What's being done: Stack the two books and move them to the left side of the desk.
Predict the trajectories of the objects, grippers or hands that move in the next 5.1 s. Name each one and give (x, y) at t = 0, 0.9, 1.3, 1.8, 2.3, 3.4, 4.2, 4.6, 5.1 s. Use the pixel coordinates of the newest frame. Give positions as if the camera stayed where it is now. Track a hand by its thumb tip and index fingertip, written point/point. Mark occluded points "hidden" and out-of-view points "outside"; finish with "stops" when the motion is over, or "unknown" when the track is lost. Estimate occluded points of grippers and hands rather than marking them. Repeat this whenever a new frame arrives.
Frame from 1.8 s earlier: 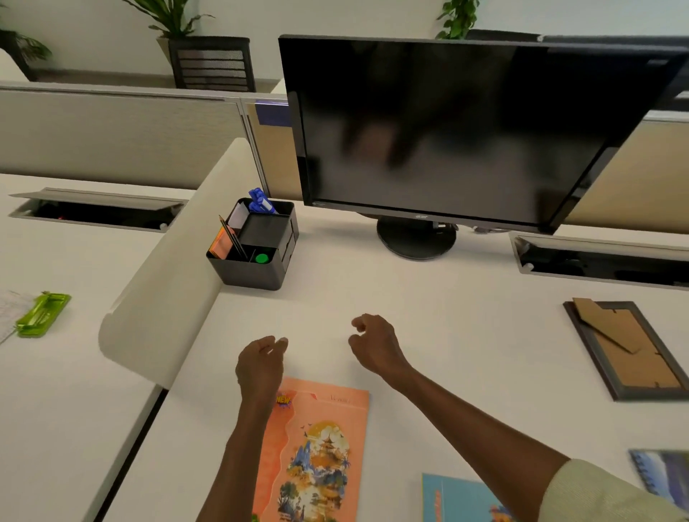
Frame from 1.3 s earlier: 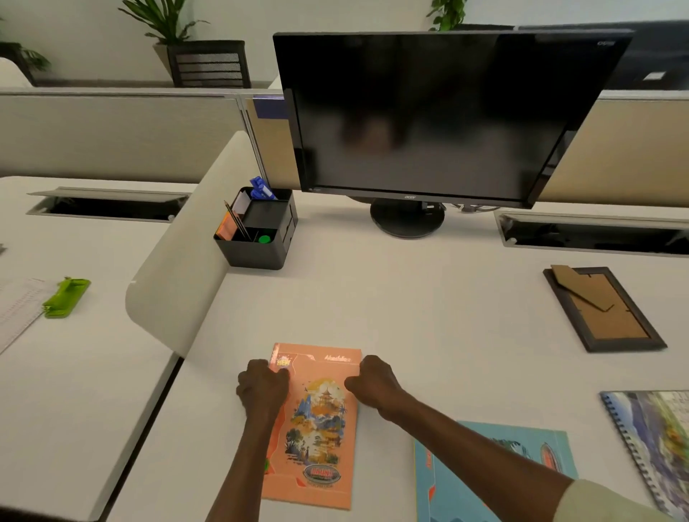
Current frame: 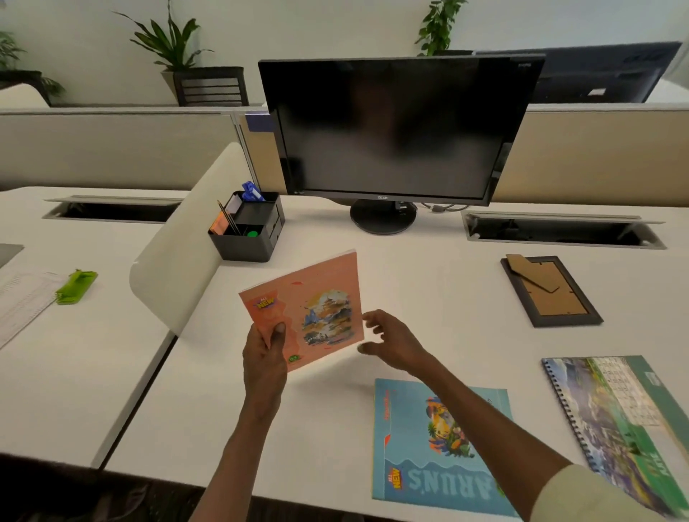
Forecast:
orange book: (308, 312) (300, 339) (302, 343) (303, 331) (308, 321) (347, 312) (350, 283) (404, 274) (405, 278)
blue book: (441, 444) (438, 422) (445, 402) (453, 392) (459, 385) (437, 320) (416, 310) (411, 322) (411, 318)
left hand: (283, 324)/(284, 314) (288, 365)/(286, 351) (292, 374)/(291, 365) (290, 354)/(288, 353) (291, 338)/(289, 336) (336, 311)/(334, 310) (387, 311)/(385, 301) (391, 322)/(383, 307) (382, 329)/(374, 308)
right hand: (357, 348)/(362, 322) (443, 390)/(443, 363) (457, 373)/(470, 355) (465, 368)/(476, 351) (472, 367)/(477, 351) (464, 312)/(482, 282) (440, 303)/(450, 289) (430, 324)/(440, 302) (428, 329)/(435, 306)

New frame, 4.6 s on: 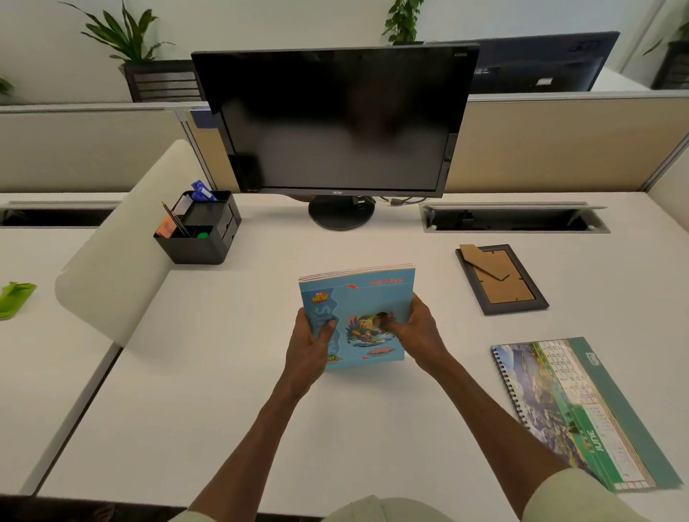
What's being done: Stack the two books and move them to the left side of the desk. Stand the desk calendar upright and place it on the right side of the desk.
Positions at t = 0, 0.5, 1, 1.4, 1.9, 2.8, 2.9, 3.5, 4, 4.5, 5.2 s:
blue book: (358, 319) (360, 315) (340, 311) (275, 321) (223, 323) (192, 315) (190, 315) (187, 311) (183, 307) stops
left hand: (335, 320)/(327, 306) (329, 328)/(321, 307) (309, 323)/(303, 313) (238, 328)/(246, 324) (187, 317)/(185, 320) (185, 304)/(172, 299) (183, 306)/(172, 301) (177, 303)/(167, 298) (180, 299)/(168, 286) (272, 312)/(267, 299) (391, 329)/(403, 324)
right hand: (375, 320)/(385, 297) (374, 325)/(381, 301) (350, 320)/(362, 299) (313, 318)/(300, 312) (253, 319)/(248, 315) (224, 307)/(218, 310) (221, 306)/(216, 310) (222, 303)/(218, 306) (259, 304)/(255, 300) (350, 317)/(344, 311) (488, 379)/(487, 365)

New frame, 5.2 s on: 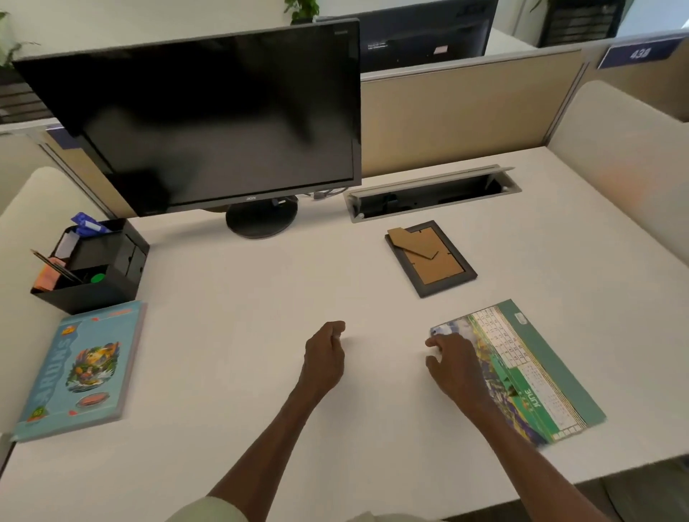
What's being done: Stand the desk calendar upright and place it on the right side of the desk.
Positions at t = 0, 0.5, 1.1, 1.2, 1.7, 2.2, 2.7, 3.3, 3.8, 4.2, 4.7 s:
spiral-bound desk calendar: (517, 371) (491, 366) (492, 356) (491, 356) (484, 356) (501, 340) (534, 333) (529, 334) (560, 302) (562, 280) (565, 277)
left hand: (329, 338)/(341, 328) (420, 332)/(419, 314) (419, 331)/(425, 324) (420, 329)/(425, 321) (416, 319)/(420, 314) (441, 282)/(445, 274) (484, 262)/(489, 251) (467, 305)/(468, 312) (492, 284)/(491, 283) (495, 266)/(488, 266) (491, 265)/(489, 260)
right hand: (432, 364)/(429, 350) (452, 373)/(446, 338) (477, 400)/(503, 369) (488, 410)/(529, 385) (498, 413)/(543, 387) (544, 385)/(595, 373) (616, 340)/(668, 356) (564, 364)/(575, 361) (585, 323)/(591, 320) (584, 301)/(592, 296) (581, 301)/(594, 296)

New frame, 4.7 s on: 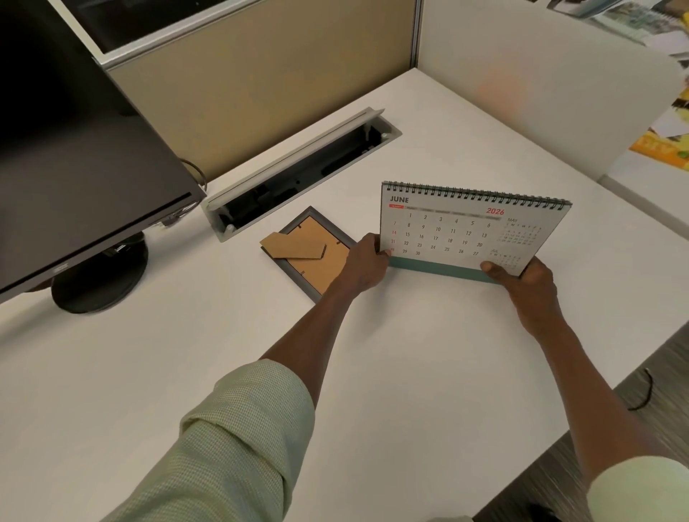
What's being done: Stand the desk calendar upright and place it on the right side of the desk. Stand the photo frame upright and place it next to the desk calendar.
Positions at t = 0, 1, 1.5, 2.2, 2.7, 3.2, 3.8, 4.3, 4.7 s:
dark wooden photo frame: (312, 253) (312, 253) (318, 257) (304, 279) (301, 255) (313, 235) (328, 229) stops
left hand: (385, 249)/(383, 240) (278, 262)/(269, 249) (283, 257)/(287, 241) (277, 250)/(286, 259) (258, 195)/(291, 232) (256, 200)/(298, 207) (277, 204)/(313, 209) stops
right hand: (484, 263)/(497, 249) (367, 309)/(366, 280) (344, 308)/(349, 273) (337, 298)/(335, 273) (326, 241)/(334, 231) (351, 266)/(349, 253) (363, 275)/(367, 265) stops

